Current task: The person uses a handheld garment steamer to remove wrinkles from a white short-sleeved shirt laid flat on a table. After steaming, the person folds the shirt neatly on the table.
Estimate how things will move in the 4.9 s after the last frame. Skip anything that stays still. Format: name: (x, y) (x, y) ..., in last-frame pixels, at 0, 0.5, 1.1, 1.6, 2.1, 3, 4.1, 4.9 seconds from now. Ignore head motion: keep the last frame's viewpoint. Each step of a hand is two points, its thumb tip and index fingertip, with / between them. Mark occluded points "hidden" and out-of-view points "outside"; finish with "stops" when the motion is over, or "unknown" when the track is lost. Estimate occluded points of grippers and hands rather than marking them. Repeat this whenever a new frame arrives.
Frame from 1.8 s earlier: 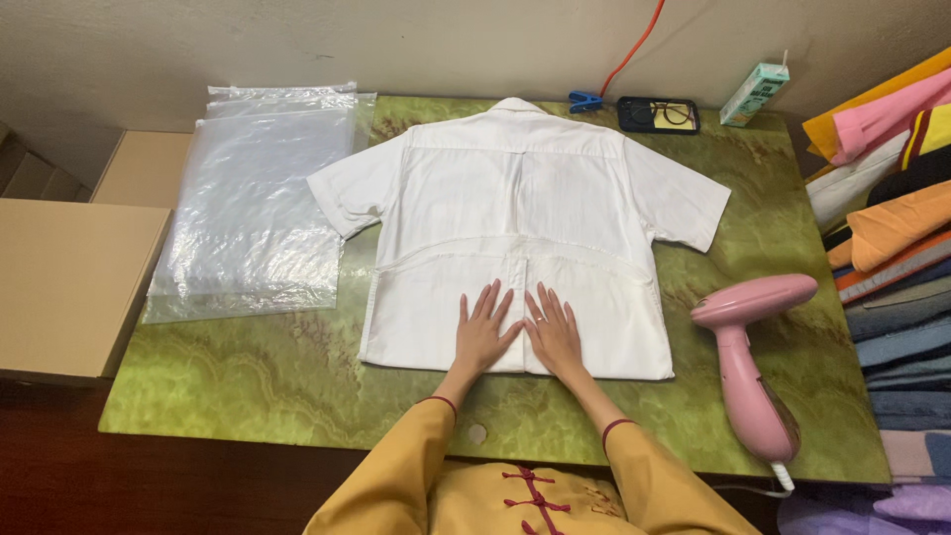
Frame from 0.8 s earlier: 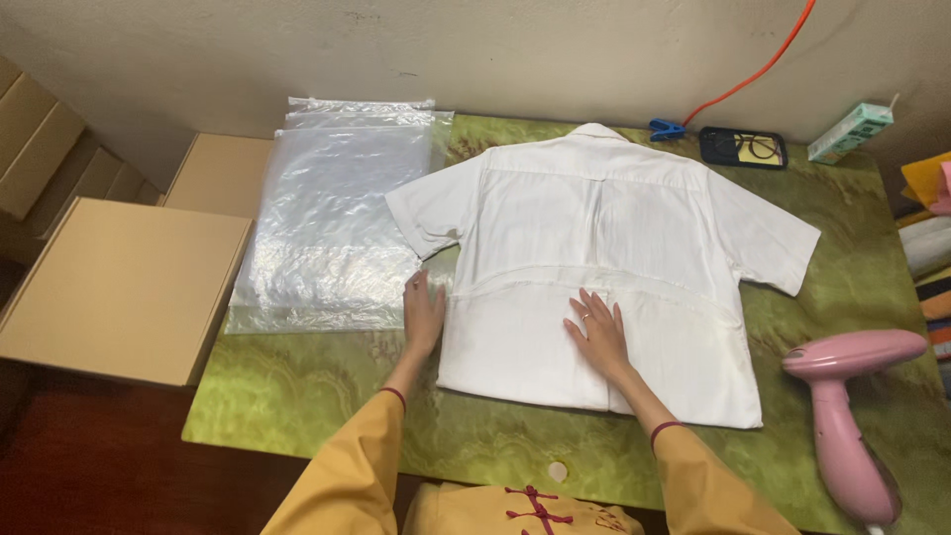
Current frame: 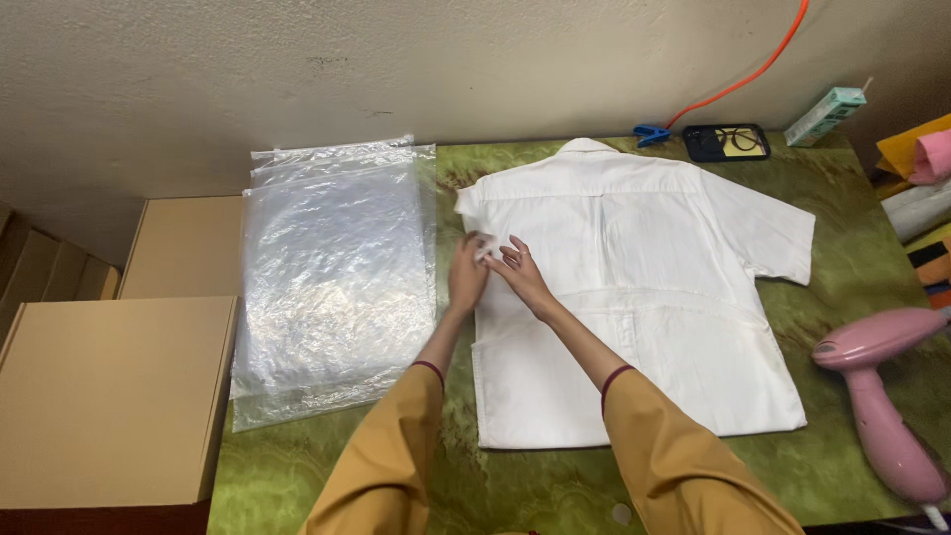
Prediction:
white short-sleeved shirt: (615, 291) (615, 282) (641, 278) (625, 277) (625, 287) (638, 291) (637, 291) (606, 287)
left hand: (490, 255)/(486, 237) (496, 369)/(487, 357) (636, 352)/(623, 345) (619, 340)/(611, 320) (588, 272)/(573, 239) (575, 221)/(570, 223) (630, 245)/(618, 226) (632, 310)/(621, 304)
right hand: (483, 258)/(513, 241) (502, 233)/(511, 232) (660, 207)/(665, 202) (659, 255)/(670, 249) (667, 261)/(678, 253) (646, 250)/(644, 233) (657, 284)/(651, 272) (705, 308)/(709, 293)

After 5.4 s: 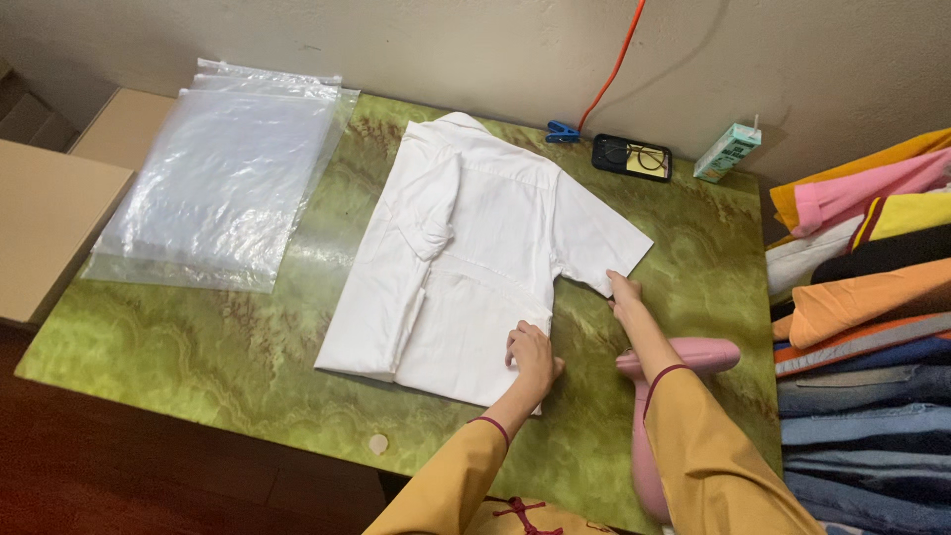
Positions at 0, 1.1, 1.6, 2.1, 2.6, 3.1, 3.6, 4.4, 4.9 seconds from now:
white short-sleeved shirt: (464, 262) (440, 247) (433, 247) (420, 245) (428, 249) (422, 234) (433, 244) stops
left hand: (557, 361)/(527, 342) (446, 316)/(434, 317) (441, 334)/(430, 328) (409, 282)/(397, 291) (387, 193)/(386, 211) (392, 191)/(383, 213) (387, 178)/(375, 178) (432, 234)/(437, 214) (417, 228)/(419, 210)
right hand: (603, 267)/(624, 277) (476, 173)/(485, 174) (428, 207)/(433, 205) (434, 283)/(455, 262) (433, 266)/(442, 251) (435, 198)/(448, 185) (414, 208)/(427, 191) (464, 238)/(462, 216) (444, 207)/(460, 192)

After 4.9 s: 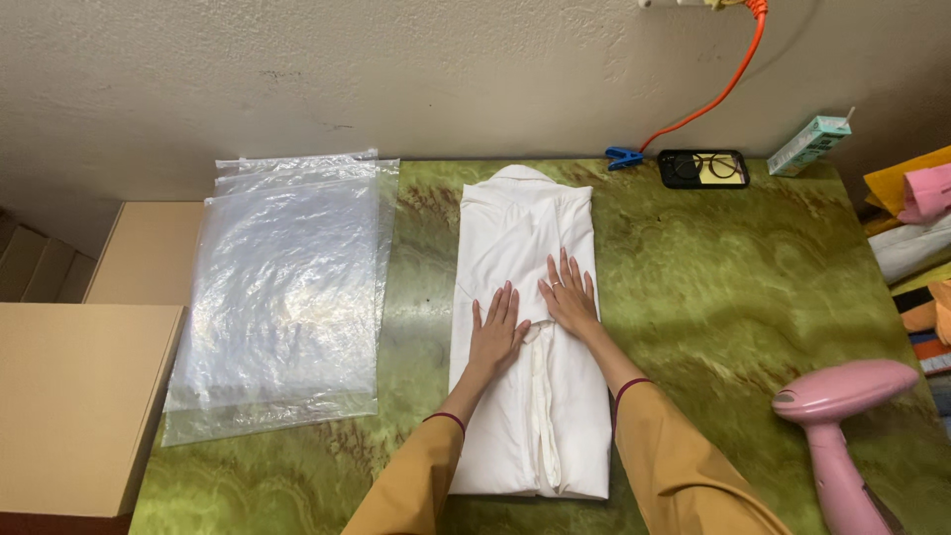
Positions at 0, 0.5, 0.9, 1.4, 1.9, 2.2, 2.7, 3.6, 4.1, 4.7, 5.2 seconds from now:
white short-sleeved shirt: (529, 322) (529, 322) (529, 320) (528, 317) (527, 324) (527, 324) (527, 324) (525, 338) (528, 354) (523, 326) (528, 320)
left hand: (528, 319)/(518, 293) (536, 285)/(528, 264) (545, 284)/(531, 263) (554, 293)/(533, 265) (555, 294)/(533, 268) (503, 356)/(508, 329) (489, 425)/(475, 385) (476, 481)/(498, 439) (472, 475)/(473, 465) (457, 285)/(461, 286) (460, 275)/(462, 281)
right hand: (540, 282)/(548, 259) (542, 234)/(550, 207) (538, 227)/(542, 227) (531, 246)/(529, 235) (546, 245)/(549, 230) (552, 370)/(557, 336) (569, 431)/(599, 382) (622, 460)/(600, 431) (606, 479)/(601, 462) (590, 286)/(590, 288) (588, 277)/(589, 285)

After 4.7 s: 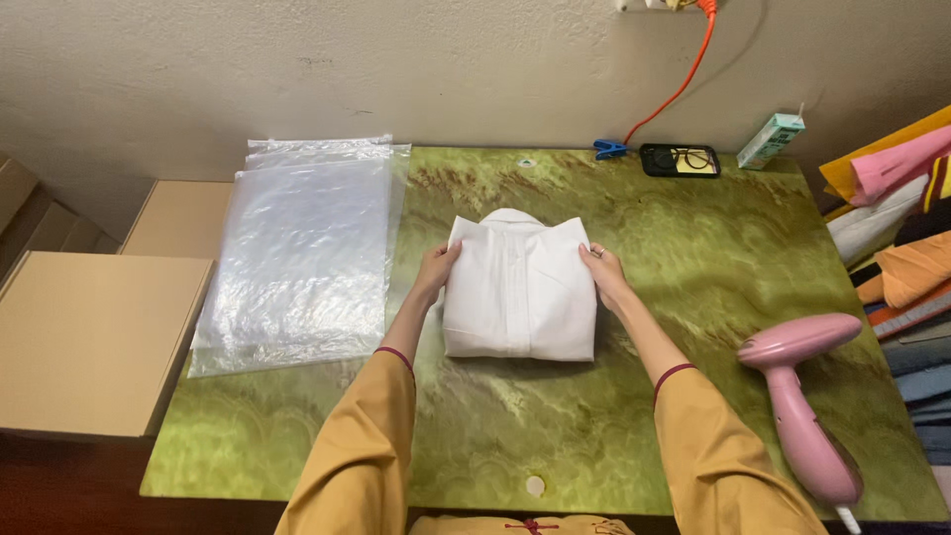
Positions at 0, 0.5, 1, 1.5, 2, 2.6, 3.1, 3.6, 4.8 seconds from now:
left hand: (461, 240)/(464, 244) (463, 244)/(465, 251) (460, 236)/(458, 243) (457, 302)/(458, 302) (452, 316)/(448, 326) (462, 274)/(462, 273) (461, 267)/(458, 271) (508, 281)/(502, 266) (469, 249)/(458, 253)
right hand: (577, 244)/(577, 247) (577, 243)/(578, 251) (579, 247)/(581, 255) (571, 311)/(575, 314) (575, 317)/(579, 321) (572, 281)/(576, 278) (578, 269)/(582, 270) (512, 287)/(518, 268) (568, 263)/(592, 265)

